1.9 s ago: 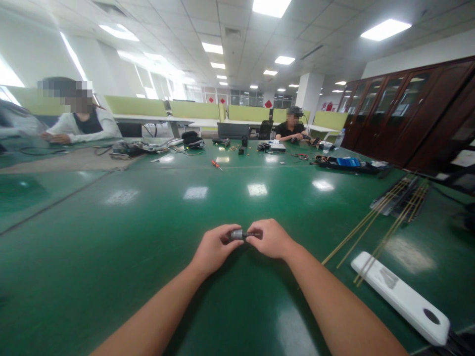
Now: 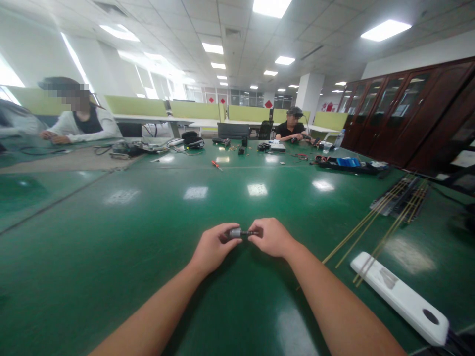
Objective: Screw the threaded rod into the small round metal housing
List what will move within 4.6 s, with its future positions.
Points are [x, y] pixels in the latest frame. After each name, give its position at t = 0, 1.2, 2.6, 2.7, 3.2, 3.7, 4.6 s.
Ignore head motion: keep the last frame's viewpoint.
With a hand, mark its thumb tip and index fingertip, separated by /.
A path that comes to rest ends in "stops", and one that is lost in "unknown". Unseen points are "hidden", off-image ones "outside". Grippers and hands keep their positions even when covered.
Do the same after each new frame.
right hand: [251, 239]/[250, 236] [253, 237]/[252, 235] [255, 235]/[253, 233] [255, 236]/[253, 233] [256, 235]/[254, 232] [256, 234]/[255, 232] [260, 233]/[258, 230]

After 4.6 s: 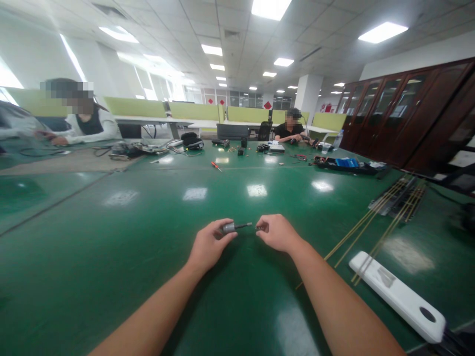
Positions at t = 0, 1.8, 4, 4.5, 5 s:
left hand: [234, 233]/[232, 223] [213, 275]/[211, 241] unknown
right hand: [259, 233]/[257, 231] [247, 263]/[240, 254] [247, 260]/[238, 249] [242, 240]/[248, 246] [245, 243]/[243, 239]

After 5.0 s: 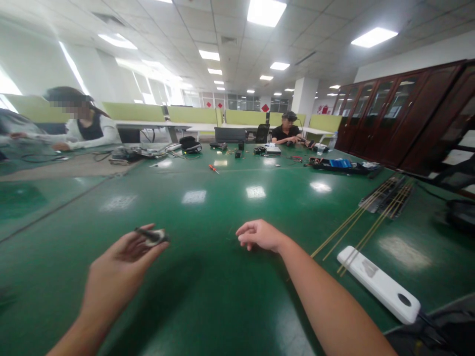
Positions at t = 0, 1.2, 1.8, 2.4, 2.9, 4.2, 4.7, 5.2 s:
small round metal housing with threaded rod: [154, 236] [224, 235] stops
left hand: [165, 243]/[153, 229] [227, 240]/[229, 231] stops

